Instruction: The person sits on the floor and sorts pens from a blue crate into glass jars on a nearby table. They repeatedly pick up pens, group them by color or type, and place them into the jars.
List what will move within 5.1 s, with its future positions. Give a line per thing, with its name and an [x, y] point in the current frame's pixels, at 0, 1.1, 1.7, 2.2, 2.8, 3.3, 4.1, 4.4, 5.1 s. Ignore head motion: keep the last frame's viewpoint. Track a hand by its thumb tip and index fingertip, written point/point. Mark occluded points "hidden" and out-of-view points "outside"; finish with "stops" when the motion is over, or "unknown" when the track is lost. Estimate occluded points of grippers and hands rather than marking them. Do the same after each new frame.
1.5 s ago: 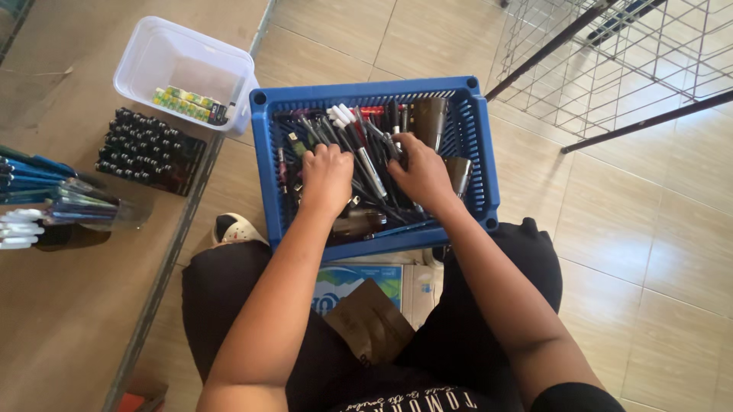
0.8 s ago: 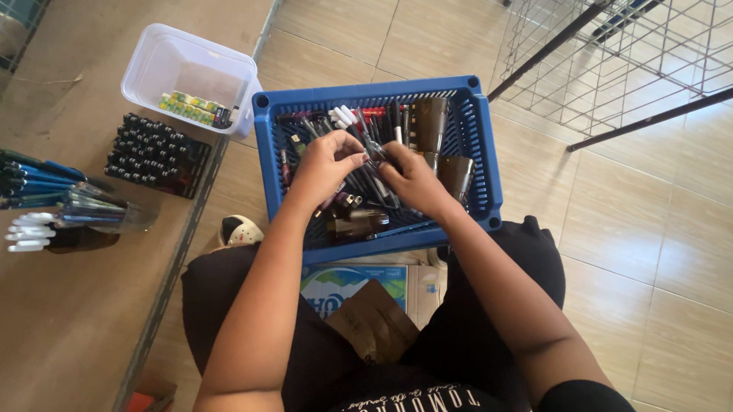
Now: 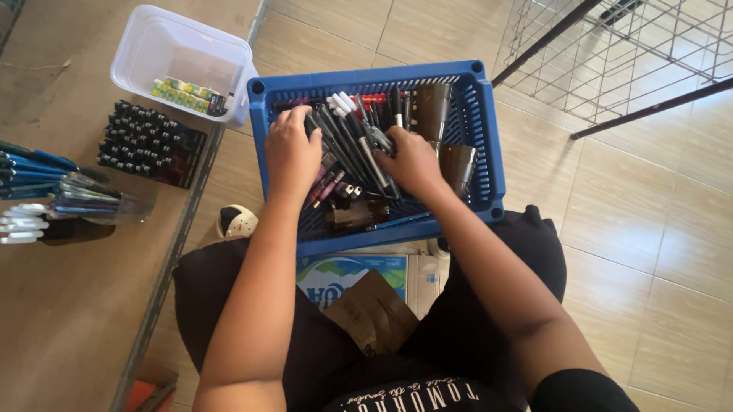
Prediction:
bunch of gray pens: [381, 141] [401, 158] [389, 152] [416, 141] [418, 136] [401, 153] [399, 149] stops
left hand: [319, 131]/[308, 112] [326, 120]/[293, 85] [364, 128]/[364, 123] [334, 108]/[310, 80] [342, 147]/[329, 109] [339, 155]/[338, 124] [338, 156]/[336, 133] [333, 148]/[339, 131] [338, 156]/[334, 144]
right hand: [377, 153]/[389, 140] [384, 143]/[378, 138] [374, 147]/[373, 135] [406, 125]/[396, 124] [416, 126]/[410, 124] [395, 141]/[389, 133] [394, 139]/[388, 136] stops

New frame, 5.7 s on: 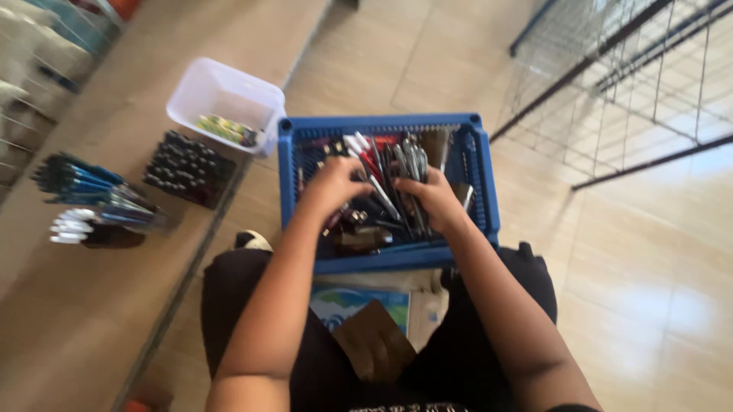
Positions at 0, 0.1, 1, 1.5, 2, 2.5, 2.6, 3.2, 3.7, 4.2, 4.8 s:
bunch of gray pens: [413, 181] [410, 179] [419, 175] [435, 173] [391, 162] [397, 156] [406, 149] [425, 168] [453, 166] [447, 175] [434, 175]
brown translucent cup: [362, 238] [362, 238] [362, 238] [362, 238] [362, 238] [362, 238] [362, 238] [362, 238] [362, 238] [368, 239] [358, 223]
left hand: [371, 190]/[366, 174] [371, 183]/[363, 171] [380, 151]/[374, 143] [361, 173]/[363, 155] [348, 171]/[346, 160] [349, 173]/[346, 163] [349, 172]/[345, 161] [364, 173]/[352, 164] [356, 174]/[344, 169] [364, 255]/[338, 242] [342, 217]/[335, 218]
right hand: [397, 183]/[393, 171] [392, 185]/[390, 173] [405, 171]/[404, 171] [422, 164]/[420, 162] [381, 173]/[389, 161] [387, 158]/[394, 152] [398, 149]/[398, 143] [421, 153]/[413, 158] [447, 150]/[440, 151] [437, 164]/[433, 166] [424, 167]/[420, 171]

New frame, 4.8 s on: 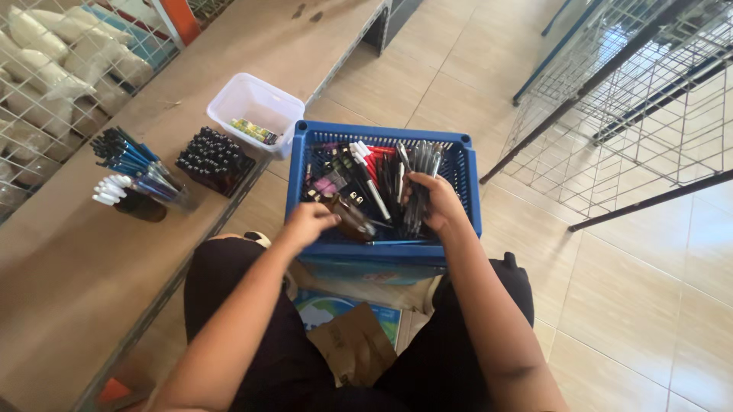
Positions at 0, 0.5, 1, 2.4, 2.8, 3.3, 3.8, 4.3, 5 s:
bunch of gray pens: [420, 183] [410, 193] [430, 181] [421, 179] [422, 177] [404, 180] [389, 180] [395, 179] [401, 182]
brown translucent cup: [350, 220] [370, 192] [377, 210] [390, 205] [391, 205] [377, 201] [368, 198] [369, 197] [377, 202]
left hand: [338, 220]/[333, 221] [351, 178]/[358, 174] [396, 236]/[382, 187] [403, 230]/[391, 184] [403, 229]/[391, 186] [398, 220]/[381, 178] [391, 211]/[367, 168] [392, 212]/[373, 172] [398, 223]/[372, 167]
right hand: [412, 175]/[408, 179] [404, 177]/[399, 182] [431, 160]/[427, 162] [406, 172]/[423, 162] [406, 172]/[427, 156] [383, 184]/[408, 153] [375, 191]/[386, 168] [379, 191]/[378, 182] [382, 191]/[382, 181]

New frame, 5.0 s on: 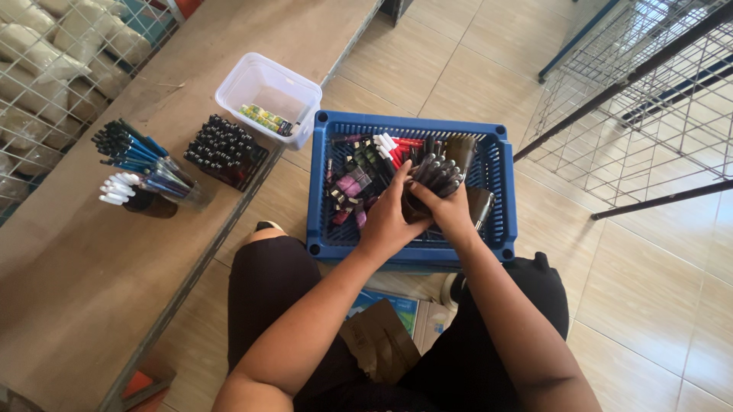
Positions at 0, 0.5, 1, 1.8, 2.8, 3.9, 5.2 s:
bunch of gray pens: [435, 176] [433, 174] [366, 142] [343, 140] [357, 149] [353, 143] [157, 246]
brown translucent cup: [416, 204] [417, 201] [360, 170] [342, 168] [350, 178] [349, 171] [170, 259]
left hand: [432, 221]/[405, 161] [433, 220]/[406, 159] [386, 185]/[343, 136] [367, 178]/[322, 137] [375, 190]/[327, 143] [367, 184]/[314, 137] [183, 250]/[134, 275]
right hand: [414, 186]/[414, 175] [414, 186]/[418, 169] [469, 162]/[470, 141] [470, 161]/[473, 145] [436, 161]/[475, 125] [424, 176]/[449, 150] [430, 177]/[438, 150]

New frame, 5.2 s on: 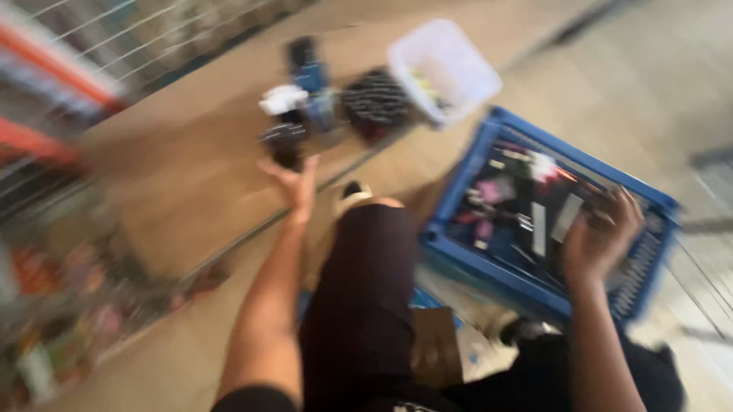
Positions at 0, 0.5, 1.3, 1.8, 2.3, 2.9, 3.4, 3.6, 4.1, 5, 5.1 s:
bunch of gray pens: [284, 137] [313, 122] stops
brown translucent cup: [287, 154] [326, 142] stops
bunch of black pens: hidden [570, 197] [570, 197] [570, 197] [570, 197] [570, 197] [570, 197] [570, 197] [570, 187] [561, 183] [560, 184]
white marker with black cap: [604, 196] [604, 196] [604, 196] [604, 196] [604, 196] [604, 198] [610, 186] [613, 189] [626, 192] stops
left hand: [300, 152]/[252, 151] [451, 157]/[414, 102] [542, 178]/[548, 166] [535, 167]/[533, 158] [529, 165]/[526, 156] [531, 169]/[527, 160] [532, 173]/[527, 163] [533, 173]/[527, 162] [529, 181]/[524, 169] [525, 186]/[520, 175] [524, 184]/[520, 173]
right hand: [585, 212]/[622, 193] [644, 213]/[682, 194] [593, 213]/[606, 201] [571, 201]/[575, 200] [561, 207]/[572, 201] [592, 191]/[603, 181] [552, 205]/[560, 201] [549, 204]/[554, 201] [538, 193]/[554, 188] [519, 194]/[548, 181] [516, 195]/[546, 185]

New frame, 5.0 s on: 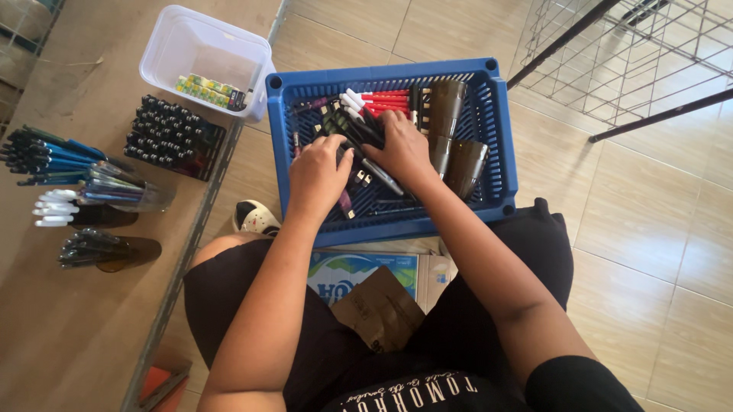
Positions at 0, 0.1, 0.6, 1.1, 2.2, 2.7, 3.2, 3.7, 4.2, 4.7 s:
bunch of black pens: [371, 132] [372, 132] [371, 138] [374, 139] [394, 123] [422, 141] [444, 129] [420, 128] [393, 145] [376, 151]
left hand: [352, 150]/[343, 140] [350, 149]/[342, 139] [346, 147]/[335, 137] [347, 147]/[336, 138] [350, 149]/[339, 138] [396, 152]/[413, 159] [402, 160]/[408, 167] [339, 130]/[336, 116] [349, 151]/[327, 121] [348, 158]/[342, 151]
right hand: [365, 148]/[381, 120] [365, 150]/[383, 124] [368, 158]/[382, 129] [371, 156]/[382, 132] [379, 130]/[389, 116] [416, 90]/[411, 89] [464, 80]/[458, 78] [397, 136]/[403, 120] [390, 154]/[400, 145] [375, 166]/[382, 144]

